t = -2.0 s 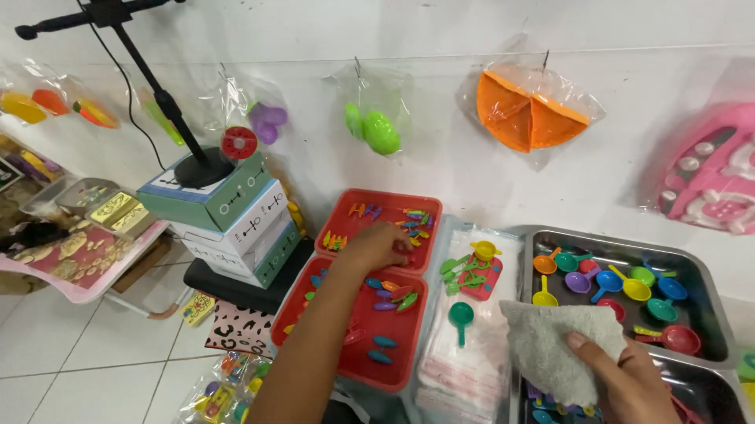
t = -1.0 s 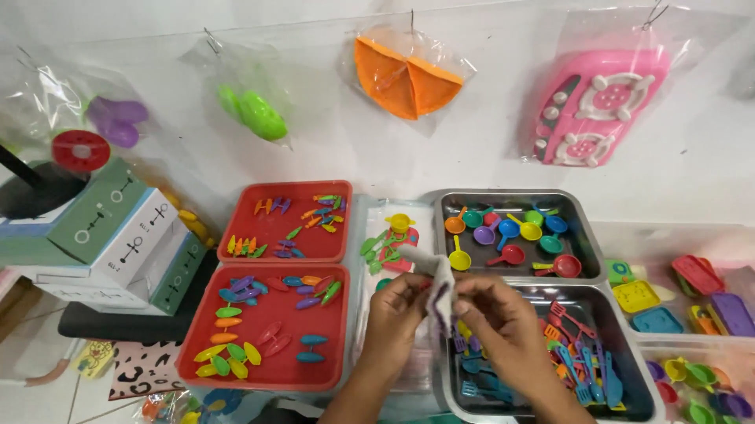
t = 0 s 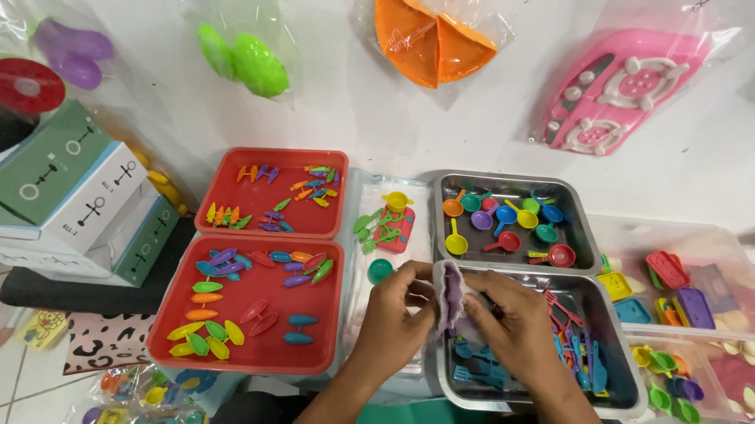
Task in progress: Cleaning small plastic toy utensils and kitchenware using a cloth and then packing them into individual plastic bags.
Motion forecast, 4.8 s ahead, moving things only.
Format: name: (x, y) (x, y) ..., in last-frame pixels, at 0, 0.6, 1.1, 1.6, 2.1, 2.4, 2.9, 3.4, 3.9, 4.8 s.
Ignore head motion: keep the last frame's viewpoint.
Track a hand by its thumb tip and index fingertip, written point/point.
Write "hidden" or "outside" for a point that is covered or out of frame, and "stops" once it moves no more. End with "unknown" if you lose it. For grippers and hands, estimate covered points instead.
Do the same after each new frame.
grey and purple cloth: (449, 293) (454, 297) (449, 293) (474, 270) (483, 283) (485, 275) (463, 286) (470, 294) (472, 272) (492, 268)
small red toy food pair: hidden hidden hidden (425, 259) hidden hidden hidden hidden hidden (403, 260)
left hand: (447, 298)/(450, 278) (454, 293)/(445, 273) (454, 300)/(447, 269) (429, 268)/(427, 263) (465, 298)/(457, 275) (458, 288)/(453, 272) (458, 290)/(451, 273) (464, 303)/(457, 286) (451, 283)/(449, 277) (406, 265)/(398, 240)
right hand: (463, 296)/(453, 280) (472, 292)/(453, 270) (463, 296)/(471, 292) (483, 278)/(474, 261) (501, 279)/(479, 281) (496, 271)/(488, 241) (471, 283)/(463, 257) (472, 296)/(463, 275) (482, 275)/(477, 254) (538, 242)/(500, 237)

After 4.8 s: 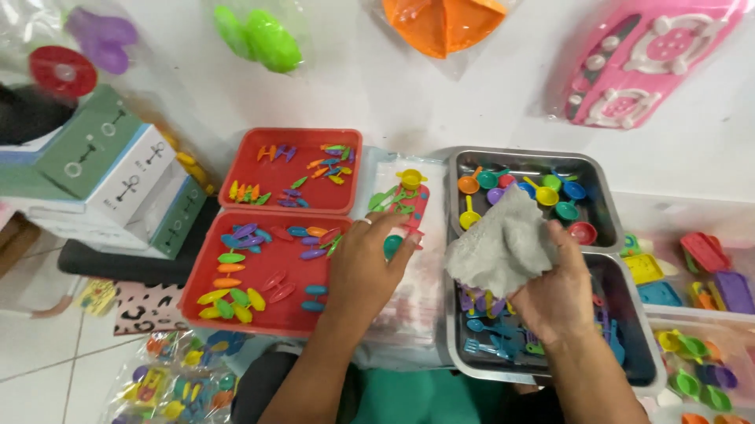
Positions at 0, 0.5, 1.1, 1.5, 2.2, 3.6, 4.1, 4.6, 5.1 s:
grey and purple cloth: (503, 245) (491, 254) (477, 263) (486, 262) (488, 256) (468, 268) (471, 281) stops
yellow toy food pair: (212, 304) (212, 304) (212, 304) (212, 304) hidden (457, 236) hidden hidden hidden
yellow toy food pair: (249, 306) (252, 302) (255, 297) (284, 279) stops
left hand: (415, 242)/(407, 217) (272, 264)/(281, 251) (262, 308)/(245, 269) (243, 261)/(254, 230) (242, 252)/(248, 225) (466, 258)/(456, 243) (463, 275)/(470, 251) (457, 278)/(468, 247) (447, 284)/(462, 243)
right hand: (550, 219)/(512, 214) (496, 235)/(492, 207) (481, 243)/(478, 223) (487, 245)/(486, 219) (493, 241)/(484, 218) (464, 275)/(470, 251) (479, 265)/(473, 278) (471, 265)/(466, 266) (471, 269)/(463, 240)

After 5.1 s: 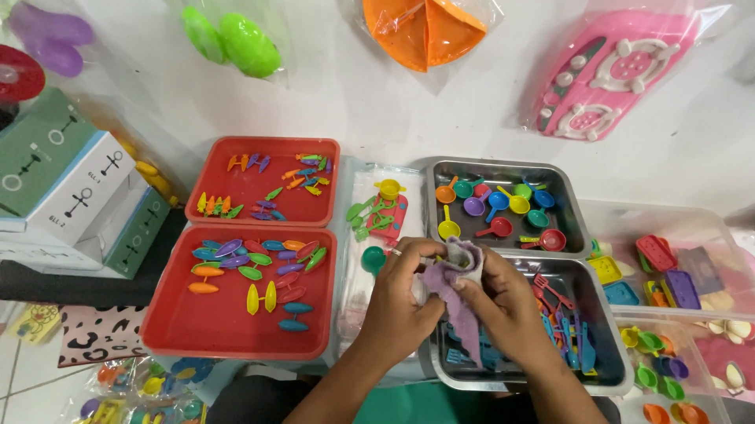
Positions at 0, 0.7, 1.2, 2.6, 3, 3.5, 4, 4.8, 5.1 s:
grey and purple cloth: (453, 289) (456, 297) (481, 250) (479, 274) (473, 282) (458, 291) (465, 300) (467, 294) (468, 285)
yellow toy food pair: hidden (442, 261) (432, 250) hidden hidden hidden hidden (436, 269) (438, 264)
left hand: (434, 296)/(448, 254) (444, 281)/(451, 255) (426, 257)/(417, 244) (417, 250)/(413, 236) (420, 249)/(416, 237) (430, 257)/(427, 244) (435, 272)/(456, 256) (442, 275)/(444, 263) (446, 274)/(442, 247)
right hand: (457, 280)/(448, 251) (452, 289)/(448, 279) (503, 256)/(494, 238) (477, 262)/(472, 261) (465, 271)/(455, 281) (461, 275)/(468, 323) (450, 296)/(455, 281) (459, 285)/(453, 270) (464, 285)/(457, 273)

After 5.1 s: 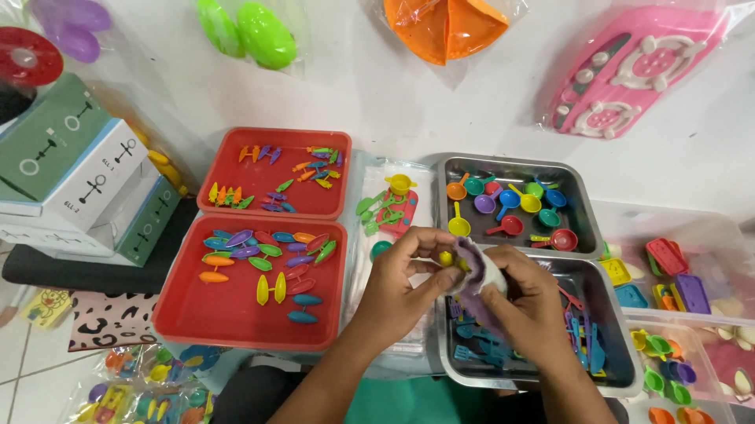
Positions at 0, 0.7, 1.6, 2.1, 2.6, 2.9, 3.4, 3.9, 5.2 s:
grey and purple cloth: (479, 283) (479, 291) (476, 295) (533, 270) (489, 273) (479, 287) (462, 165) (435, 171) (435, 171)
yellow toy food pair: (452, 260) hidden (459, 258) (412, 263) (397, 267) stops
left hand: (459, 271)/(455, 243) (469, 294)/(472, 257) (457, 267)/(452, 240) (403, 263)/(413, 249) (460, 280)/(465, 265) (455, 280)/(466, 271) (414, 271)/(403, 243) (388, 284)/(401, 291) (379, 254)/(387, 255)
right hand: (476, 282)/(468, 270) (481, 273)/(475, 292) (461, 286)/(470, 281) (530, 235)/(526, 243) (505, 249)/(497, 249) (479, 300)/(480, 262) (476, 151)/(480, 150) (456, 180)/(484, 145) (400, 250)/(392, 250)

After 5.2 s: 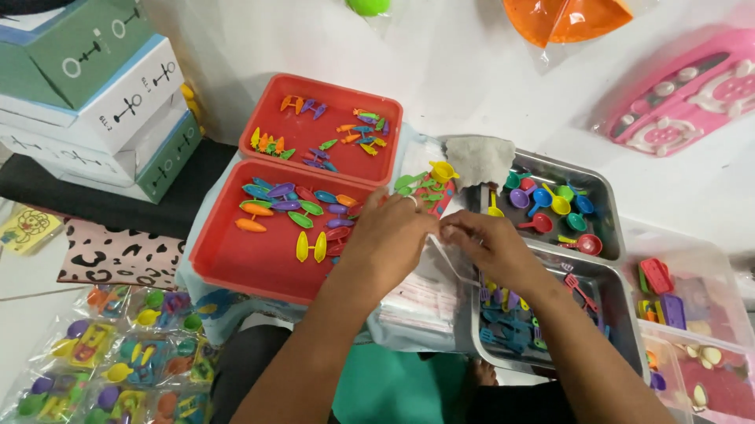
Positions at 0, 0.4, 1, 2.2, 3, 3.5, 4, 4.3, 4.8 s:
clear plastic bag: (446, 245) (463, 241) (422, 205) (487, 224) (433, 236) (427, 238) (438, 245) (451, 257) (474, 249)
red toy stove with green burners: (439, 197) (439, 197) (439, 197) (439, 197) (445, 204) (448, 210) (538, 203) (508, 227) (533, 261)
left hand: (423, 233)/(431, 236) (444, 217)/(455, 214) (381, 154)/(435, 130) (483, 234)/(487, 226) (430, 207)/(438, 199) (431, 205)/(437, 197) (441, 204)/(445, 204) (475, 234)/(473, 225) (479, 236)/(486, 232)
right hand: (448, 232)/(438, 231) (446, 241)/(438, 225) (439, 289)/(445, 281) (520, 246)/(542, 207) (424, 235)/(450, 202) (434, 243)/(454, 197) (507, 246)/(570, 163) (464, 254)/(541, 202) (555, 270)/(542, 252)

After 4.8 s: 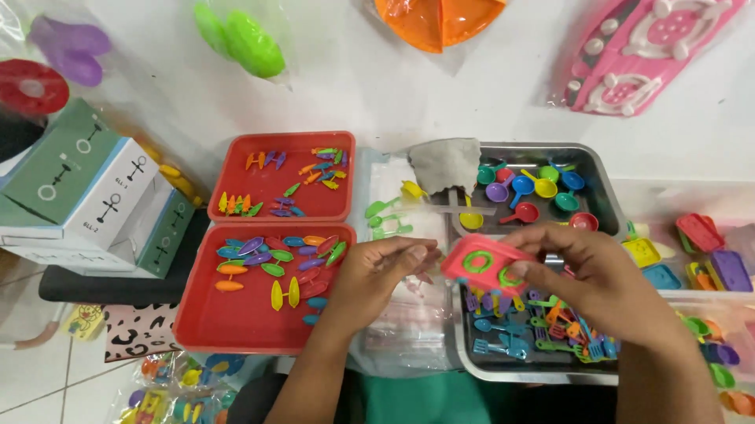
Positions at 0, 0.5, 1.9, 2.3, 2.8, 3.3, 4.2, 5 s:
clear plastic bag: (425, 265) (424, 306) (410, 320) (408, 324) (410, 330) (413, 333) (424, 305) (432, 294)
red toy stove with green burners: (488, 265) (502, 218) (469, 247) (474, 254) (473, 260) (457, 278) (447, 281) (438, 289)
left hand: (423, 252)/(438, 244) (449, 273)/(458, 264) (449, 269)/(458, 265) (451, 276)/(462, 261) (457, 281)/(468, 268) (456, 281)/(461, 281) (446, 267)/(456, 251) (434, 271)/(453, 251)
right hand: (516, 269)/(501, 252) (524, 238)/(535, 215) (496, 249)/(488, 226) (503, 259)/(499, 235) (500, 261)/(492, 242) (479, 274)/(473, 263) (457, 286)/(467, 231) (474, 273)/(472, 265)

